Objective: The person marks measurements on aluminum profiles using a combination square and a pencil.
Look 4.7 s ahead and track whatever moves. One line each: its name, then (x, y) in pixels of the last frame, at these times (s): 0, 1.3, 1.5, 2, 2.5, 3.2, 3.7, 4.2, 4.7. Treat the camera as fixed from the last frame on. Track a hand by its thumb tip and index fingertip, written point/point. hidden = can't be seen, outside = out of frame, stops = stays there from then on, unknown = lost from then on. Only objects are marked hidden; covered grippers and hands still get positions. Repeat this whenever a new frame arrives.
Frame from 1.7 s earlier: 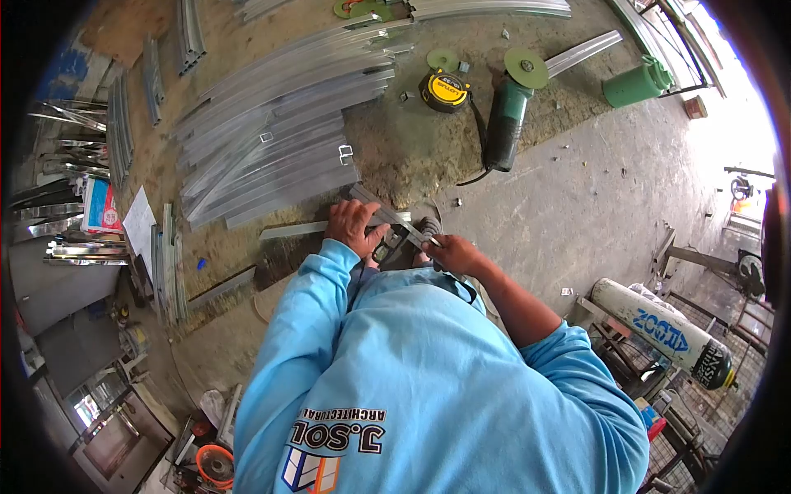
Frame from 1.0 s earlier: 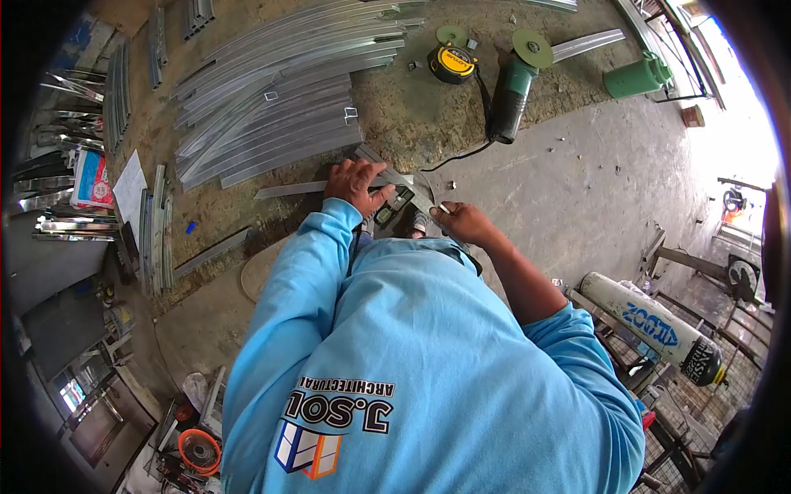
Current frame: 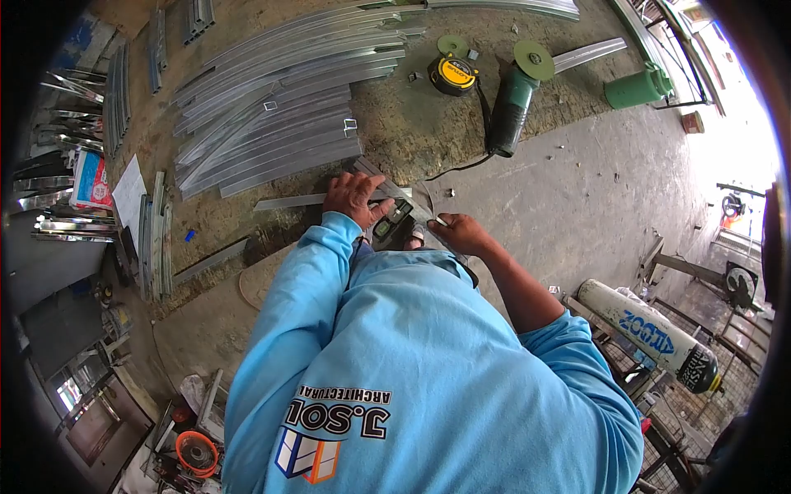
combination square: (402, 200) (403, 205) (402, 204) (480, 158) (411, 161) (409, 175) (407, 170) (406, 171) (475, 186)
white marking pencil: (441, 221) (447, 215) (450, 224) (512, 206) (431, 198) (443, 222) (438, 189) (438, 211) (472, 264)
aluminum profile: (328, 199) (328, 197) (329, 199) (341, 194) (356, 188) (365, 191) (361, 189) (363, 187) (351, 189)
left hand: (389, 202)/(381, 178) (388, 201)/(381, 176) (389, 204)/(382, 180) (365, 196)/(367, 179) (385, 193)/(384, 159) (383, 190)/(402, 172) (384, 190)/(401, 171) (384, 189)/(402, 167) (359, 194)/(364, 178)
right hand: (430, 225)/(437, 232) (444, 222)/(449, 220) (446, 225)/(450, 221) (503, 208)/(497, 218) (424, 203)/(420, 205) (438, 220)/(435, 225) (428, 183)/(430, 181) (426, 215)/(432, 223) (463, 262)/(461, 253)

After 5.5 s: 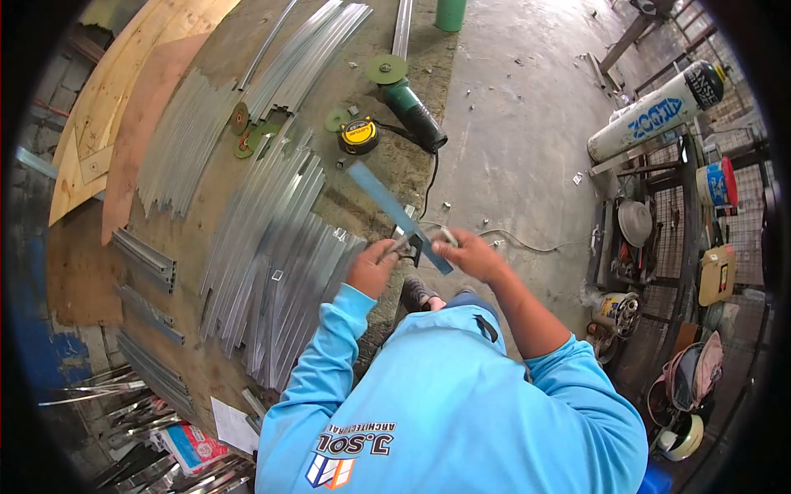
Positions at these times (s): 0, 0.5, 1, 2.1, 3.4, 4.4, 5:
combination square: (405, 226) (394, 211) (388, 206) (396, 207) (397, 198) (399, 201) (425, 225)
white marking pencil: (449, 236) (426, 238) (417, 230) (446, 211) (434, 221) (440, 232) (466, 254)
aluminum profile: (376, 263) (383, 254) (388, 256) (389, 253) (376, 274) (330, 301) (361, 287)
left hand: (393, 255)/(393, 243) (397, 241)/(386, 221) (399, 247)/(383, 219) (400, 245)/(395, 221) (387, 276)/(375, 262) (345, 306)/(327, 300) (374, 290)/(362, 280)
right hand: (439, 242)/(441, 230) (417, 248)/(417, 247) (409, 238)/(411, 238) (431, 208)/(430, 213) (424, 228)/(422, 238) (429, 238)/(430, 256) (458, 260)/(459, 272)

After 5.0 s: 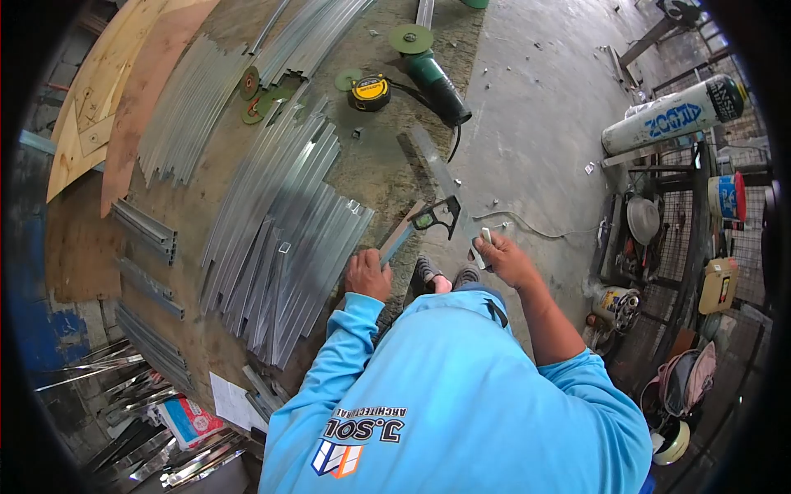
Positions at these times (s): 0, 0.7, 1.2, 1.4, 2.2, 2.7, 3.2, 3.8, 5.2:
combination square: (446, 203) (445, 209) (432, 196) (414, 197) (408, 201) (409, 200) (409, 196) (408, 196) (477, 186)
white marking pencil: (486, 236) (482, 243) (461, 235) (437, 232) (444, 223) (438, 170) (437, 168) (445, 202) (524, 216)
aluminum profile: (373, 263) (377, 262) (388, 255) (396, 249) (395, 246) (397, 235) (399, 234) (398, 240) (390, 253)
left hand: (386, 266)/(375, 256) (385, 260)/(380, 245) (401, 253)/(390, 230) (413, 246)/(404, 212) (409, 241)/(403, 213) (408, 237)/(403, 212) (409, 237)/(404, 211) (410, 238)/(403, 211) (400, 256)/(393, 237)
right hand: (478, 242)/(477, 254) (474, 249)/(469, 252) (452, 238)/(448, 245) (427, 234)/(421, 239) (433, 222)/(435, 229) (425, 172)/(444, 177) (425, 172)/(441, 176) (430, 196)/(431, 197) (513, 215)/(508, 218)

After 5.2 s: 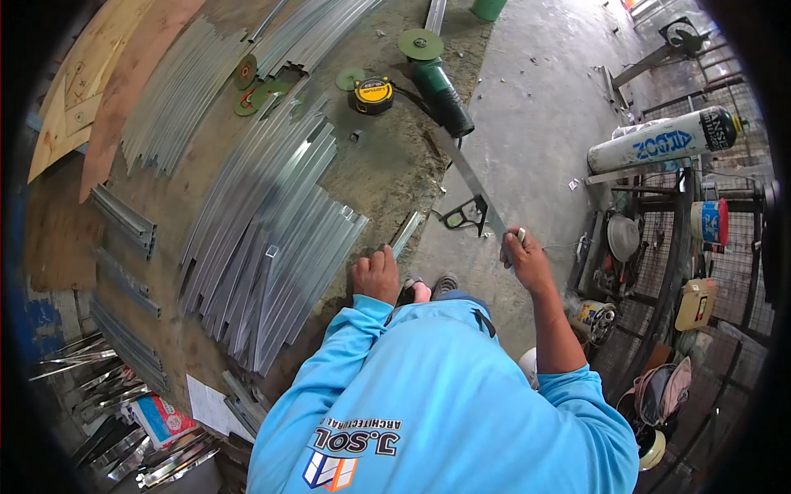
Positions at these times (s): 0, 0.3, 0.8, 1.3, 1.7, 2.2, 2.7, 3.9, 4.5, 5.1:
combination square: (476, 201) (469, 216) (415, 237) (418, 229) (410, 233) (416, 232) stops
white marking pencil: (520, 235) (514, 247) (465, 264) (455, 250) (435, 240) (444, 236) (442, 238) (437, 235) (443, 215) (436, 228)
left hand: (392, 267)/(386, 247) (398, 265)/(393, 247) (421, 272)/(418, 232) (413, 272)/(416, 236) (414, 274)/(414, 241) (413, 271)/(408, 233) (409, 268)/(412, 230) (414, 265)/(419, 228) stops
right hand: (510, 233)/(504, 236) (503, 245)/(497, 250) (456, 267)/(452, 273) (445, 252)/(447, 257) (430, 243)/(431, 250) (435, 242)/(437, 248) (435, 244)/(438, 248) (434, 240)/(430, 234) (445, 214)/(442, 213) (431, 229)/(434, 226)

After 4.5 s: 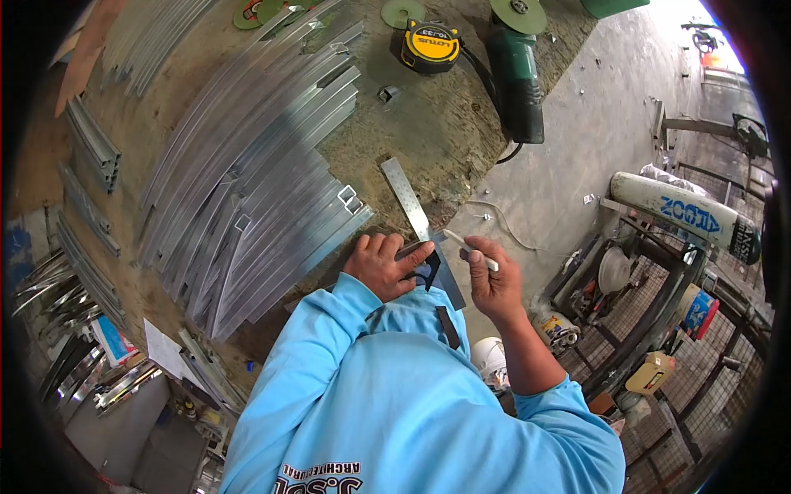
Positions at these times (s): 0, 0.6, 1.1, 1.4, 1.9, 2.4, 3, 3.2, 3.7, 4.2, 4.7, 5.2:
combination square: (428, 245) (427, 240) (480, 246) (520, 282) (447, 280) (443, 249) (454, 256) (458, 256) (449, 257) (436, 258) (443, 254) (512, 246)
white marking pencil: (471, 251) (456, 261) (505, 275) (549, 316) (474, 305) (469, 252) (477, 270) (488, 289) (485, 270) (442, 238) (497, 242) (544, 270)
aluminum profile: (373, 269) (379, 265) (378, 268) (380, 274) (394, 304) (395, 265) (393, 265) (391, 264) (389, 265) (375, 272) (374, 271) (363, 271)
left hand: (412, 281)/(435, 247) (413, 282)/(434, 247) (406, 271)/(412, 239) (417, 263)/(413, 241) (443, 309)/(435, 268) (424, 261)/(432, 241) (416, 254)/(435, 246) (416, 254)/(434, 244) (415, 255)/(431, 243) (419, 259)/(433, 245) (419, 257)/(432, 243) (383, 270)/(381, 254)
right hand: (474, 253)/(469, 244) (450, 262)/(454, 257) (496, 277)/(496, 279) (539, 315)/(537, 315) (468, 323)/(467, 303) (472, 265)/(468, 257) (485, 273)/(486, 266) (488, 288)/(495, 278) (472, 273)/(476, 257) (439, 249)/(442, 240) (496, 255)/(496, 247) (537, 275)/(534, 280)

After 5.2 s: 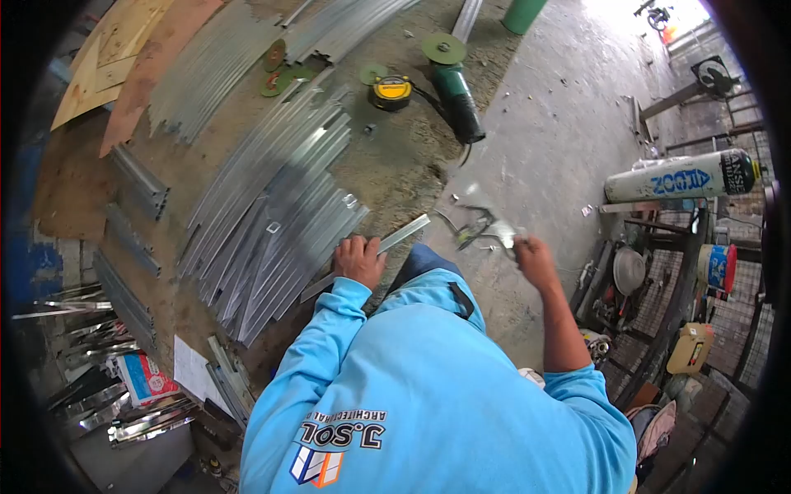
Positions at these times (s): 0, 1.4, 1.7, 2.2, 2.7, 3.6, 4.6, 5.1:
combination square: (486, 222) (457, 207) (447, 222) (402, 205) (401, 219) (395, 211) (452, 219) (416, 239)
white marking pencil: (520, 236) (502, 236) (489, 246) (430, 228) (435, 240) (418, 207) (511, 227) (458, 229)
aluminum profile: (366, 256) (316, 267) (350, 273) (380, 252) (381, 253) (376, 257) (363, 270) (371, 273)
left hand: (383, 255)/(378, 238) (333, 266)/(317, 259) (364, 275)/(355, 263) (401, 249)/(384, 217) (395, 250)/(403, 223) (393, 250)/(403, 222) (385, 266)/(375, 256) (405, 246)/(384, 244)
right hand: (514, 240)/(515, 250) (493, 238)/(493, 254) (479, 248)/(481, 262) (427, 236)/(427, 237) (431, 243)/(431, 249) (412, 211)/(417, 210) (504, 231)/(509, 240) (457, 233)/(460, 234)

